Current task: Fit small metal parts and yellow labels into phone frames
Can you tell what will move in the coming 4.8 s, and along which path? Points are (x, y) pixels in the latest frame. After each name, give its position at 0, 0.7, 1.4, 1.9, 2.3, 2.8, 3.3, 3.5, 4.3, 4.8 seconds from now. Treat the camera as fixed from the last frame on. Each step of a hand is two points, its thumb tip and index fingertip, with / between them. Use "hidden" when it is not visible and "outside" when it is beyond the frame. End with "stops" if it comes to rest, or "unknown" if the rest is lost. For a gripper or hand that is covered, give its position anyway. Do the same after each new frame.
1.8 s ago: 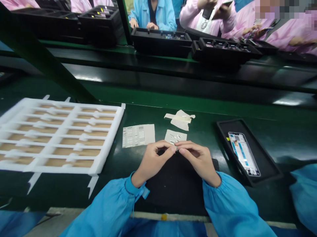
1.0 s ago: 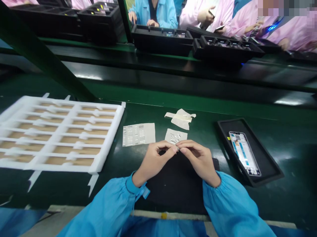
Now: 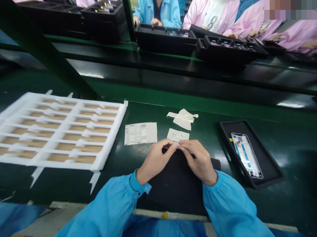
phone frame with blue strips and yellow tab: (247, 155) (247, 155) (247, 155) (247, 155) (243, 146) (244, 148) (315, 174) (229, 174) (182, 173) (170, 178)
shallow black tray: (251, 153) (251, 153) (251, 153) (251, 153) (251, 153) (251, 153) (251, 153) (251, 153) (207, 94) (164, 88)
left hand: (176, 144)/(178, 147) (177, 148)/(178, 136) (177, 148)/(179, 137) (177, 146)/(178, 137) (177, 142)/(179, 136) (182, 145)/(184, 138) (230, 192)/(230, 159) (213, 173)/(215, 158) (175, 169)/(179, 159) (162, 170)/(166, 170)
right hand: (184, 147)/(180, 147) (181, 135)/(176, 135) (180, 140)/(175, 136) (190, 131)/(186, 129) (243, 153)/(256, 147) (234, 145)/(248, 135) (265, 162)/outside (245, 171)/(286, 151) (229, 98)/(231, 96) (174, 115)/(172, 115)

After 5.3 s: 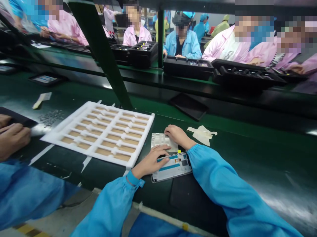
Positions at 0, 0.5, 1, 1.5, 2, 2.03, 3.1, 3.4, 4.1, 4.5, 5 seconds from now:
phone frame with blue strips and yellow tab: (171, 167) (172, 167) (197, 183) (203, 181) (207, 183) (208, 183) (206, 179) (173, 169) (159, 168) (161, 169) (204, 177)
small metal part: hidden (175, 122) (203, 181) (203, 181) hidden hidden hidden hidden hidden hidden hidden
small metal part: hidden hidden hidden hidden hidden hidden hidden hidden hidden (181, 136) (208, 176)
left hand: (169, 158)/(170, 158) (168, 159)/(169, 159) (189, 182)/(194, 182) (196, 182)/(202, 183) (200, 183)/(203, 184) (201, 184)/(204, 185) (200, 181)/(204, 180) (176, 160)/(180, 160) (165, 157)/(167, 157) (165, 158)/(168, 159) (199, 178)/(204, 177)
right hand: (167, 132)/(165, 135) (177, 117)/(176, 120) (207, 178)/(204, 173) (203, 183)/(204, 183) (214, 186)/(216, 188) (215, 186)/(216, 188) (215, 192)/(210, 183) (176, 135)/(174, 137) (164, 132)/(163, 134) (180, 131)/(183, 132) (215, 179)/(215, 177)

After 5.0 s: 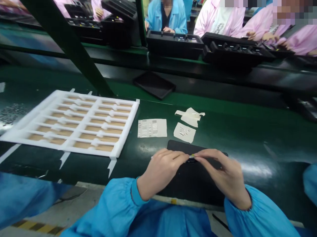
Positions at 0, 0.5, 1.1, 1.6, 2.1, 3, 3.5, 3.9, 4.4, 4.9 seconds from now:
phone frame with blue strips and yellow tab: (188, 159) (178, 162) (182, 162) (183, 162) (179, 160) (61, 130) (55, 129) (50, 127) (39, 124) hidden
small metal part: (192, 157) (184, 160) hidden hidden hidden hidden hidden hidden hidden hidden
left hand: (184, 160)/(190, 158) (178, 163)/(182, 160) (176, 165)/(183, 163) (175, 166)/(182, 164) (173, 162)/(181, 160) (37, 130)/(40, 125) unknown
right hand: (199, 159)/(199, 157) (190, 161)/(187, 160) (188, 162)/(183, 163) (192, 173)/(183, 164) (187, 168)/(178, 163) (208, 157)/(207, 153) (213, 146)/(211, 143) (204, 122)/(201, 121) (192, 112)/(190, 114) (195, 112)/(193, 115)

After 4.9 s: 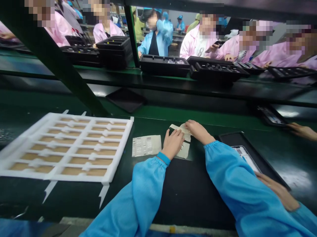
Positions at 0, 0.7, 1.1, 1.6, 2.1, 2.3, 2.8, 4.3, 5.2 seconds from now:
small metal part: hidden hidden hidden hidden (196, 134) (201, 149) (202, 162) (193, 166) hidden
left hand: (184, 138)/(185, 135) (185, 139)/(185, 137) (185, 140)/(185, 136) (186, 141)/(185, 136) (184, 136)/(185, 137) (182, 135)/(184, 134) (181, 132)/(185, 131) (186, 160)/(189, 164) (184, 167)/(185, 156)
right hand: (188, 127)/(186, 129) (192, 128)/(188, 128) (189, 129)/(185, 130) (188, 129)/(185, 130) (202, 131)/(198, 133) (205, 147)/(203, 149) (205, 159)/(202, 162) (196, 168)/(194, 169) (188, 149)/(184, 150)

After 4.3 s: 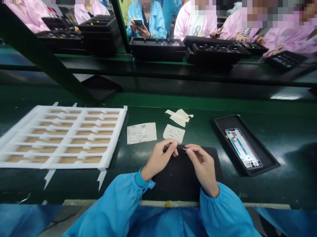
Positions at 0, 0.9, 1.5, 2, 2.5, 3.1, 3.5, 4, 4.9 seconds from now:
cream masking tape and paper wad: (180, 117) (180, 117) (179, 115) (205, 138) (206, 210) outside outside outside (231, 227)
left hand: (178, 143)/(181, 147) (177, 150)/(179, 141) (176, 150)/(179, 142) (175, 148)/(180, 142) (199, 177)/(203, 166) (246, 228)/(240, 197) outside outside (228, 224)/(224, 228)
right hand: (188, 150)/(186, 151) (181, 134)/(178, 136) (183, 116)/(187, 114) (214, 140)/(219, 140) unknown

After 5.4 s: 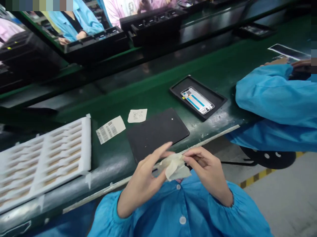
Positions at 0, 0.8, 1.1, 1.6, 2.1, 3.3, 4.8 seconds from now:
cream masking tape and paper wad: (175, 167) (177, 164) (182, 168) (168, 169) (163, 165) (154, 167) (145, 160)
left hand: (170, 166)/(170, 145) (175, 159)/(174, 149) (172, 165)/(171, 154) (165, 158)/(162, 147) (162, 166)/(163, 148) (152, 163)/(157, 157) (140, 155)/(144, 153)
right hand: (185, 156)/(184, 157) (182, 150)/(180, 155) (192, 141)/(190, 147) (205, 135)/(197, 130) (169, 157)/(165, 160) (163, 149)/(167, 143) (160, 127)/(160, 128)

